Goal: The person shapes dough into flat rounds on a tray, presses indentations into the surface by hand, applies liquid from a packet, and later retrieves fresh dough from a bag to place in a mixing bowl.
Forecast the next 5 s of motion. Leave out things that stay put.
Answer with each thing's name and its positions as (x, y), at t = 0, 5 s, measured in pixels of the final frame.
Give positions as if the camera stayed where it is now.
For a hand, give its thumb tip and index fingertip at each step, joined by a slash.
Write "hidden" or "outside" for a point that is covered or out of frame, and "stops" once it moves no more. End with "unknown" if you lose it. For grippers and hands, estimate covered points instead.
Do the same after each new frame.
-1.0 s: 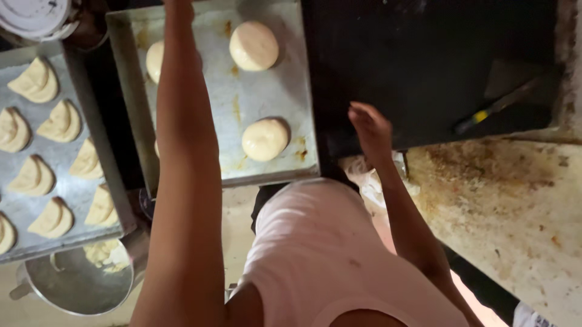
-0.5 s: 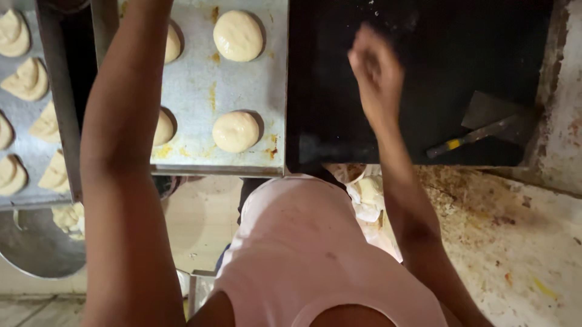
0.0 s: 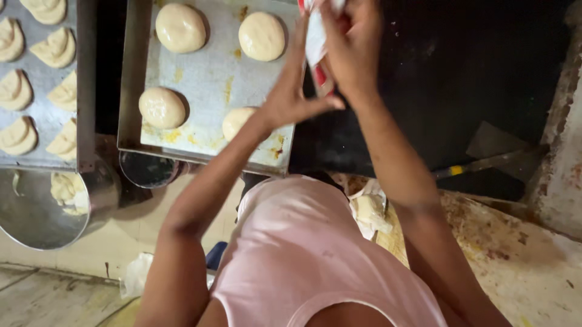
left hand: (321, 69)/(285, 9) (157, 99)/(139, 79)

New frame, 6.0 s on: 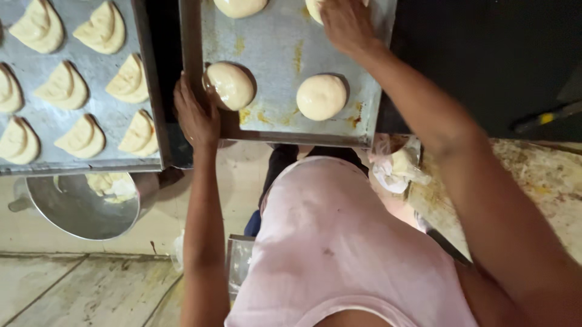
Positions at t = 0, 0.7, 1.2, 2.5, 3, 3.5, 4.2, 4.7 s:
round piece of dough: (327, 6) outside outside (336, 1) (331, 2) (334, 9) (331, 1) (332, 1)
left hand: (211, 89)/(181, 72) (218, 92)/(183, 74) (214, 95)/(186, 74) (212, 96)/(181, 75) (214, 98)/(182, 76) (209, 105)/(182, 85) (211, 95)/(181, 73) (208, 95)/(180, 73)
right hand: (325, 14)/(329, 16) (323, 18)/outside (302, 20)/outside outside outside (294, 58)/(306, 25) outside outside

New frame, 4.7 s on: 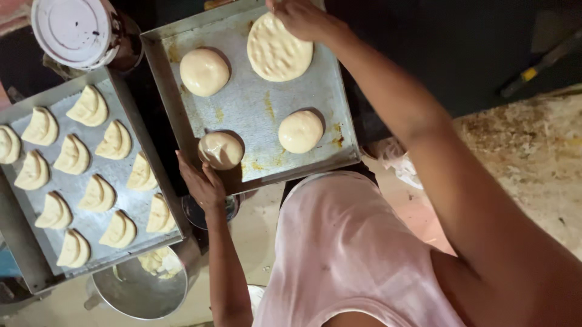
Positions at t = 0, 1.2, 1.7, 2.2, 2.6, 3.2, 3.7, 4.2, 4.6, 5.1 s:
round piece of dough: (280, 46) hidden (278, 51) (266, 52) stops

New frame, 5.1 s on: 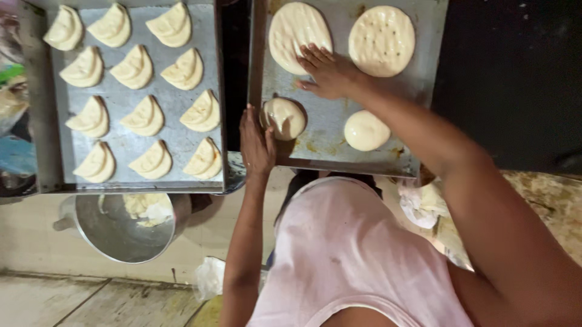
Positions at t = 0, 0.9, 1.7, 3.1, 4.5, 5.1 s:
right hand: (296, 83)/(295, 50) (285, 34)/(282, 29) (284, 52)/(290, 60) (302, 9)/outside (331, 24)/(331, 25) (318, 78)/(293, 63)

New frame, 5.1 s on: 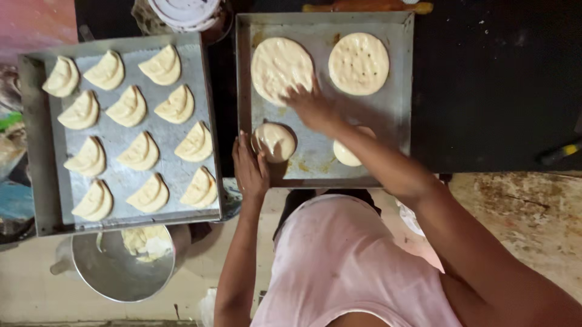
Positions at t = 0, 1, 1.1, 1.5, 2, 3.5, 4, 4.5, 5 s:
round piece of dough: (282, 71) (281, 68) (280, 68) (278, 68) (281, 72) (282, 85) stops
left hand: (261, 151)/(242, 133) (261, 150)/(240, 131) (261, 150)/(241, 132) (261, 150)/(242, 132) (261, 155)/(241, 137) (225, 168)/(213, 138) (257, 169)/(263, 151) (255, 175)/(261, 162) (255, 178)/(262, 164)
right hand: (303, 103)/(278, 92) (281, 45)/(263, 34) (275, 38)/(262, 24) (251, 15)/(248, 21) (282, 56)/(272, 51) (261, 168)/(243, 144) (287, 169)/(276, 141) (265, 167)/(264, 158) (255, 158)/(244, 125)

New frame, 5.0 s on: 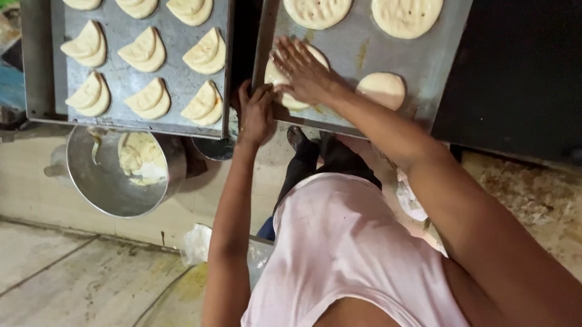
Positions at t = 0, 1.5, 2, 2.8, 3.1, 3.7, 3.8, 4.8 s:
round piece of dough: (296, 75) (302, 86) (301, 79) (300, 75) (301, 80) (307, 77) (305, 76) (299, 75)
left hand: (266, 106)/(276, 92) (271, 110)/(280, 103) (268, 110)/(279, 99) (265, 114)/(272, 98) (270, 120)/(279, 103) (270, 113)/(283, 102) (269, 106)/(282, 98) (266, 112)/(281, 97)
right hand: (271, 85)/(267, 44) (289, 104)/(290, 57) (311, 121)/(302, 94) (274, 83)/(264, 82) (280, 87)/(269, 69) (316, 111)/(307, 92) (322, 110)/(331, 109) (316, 67)/(311, 65)

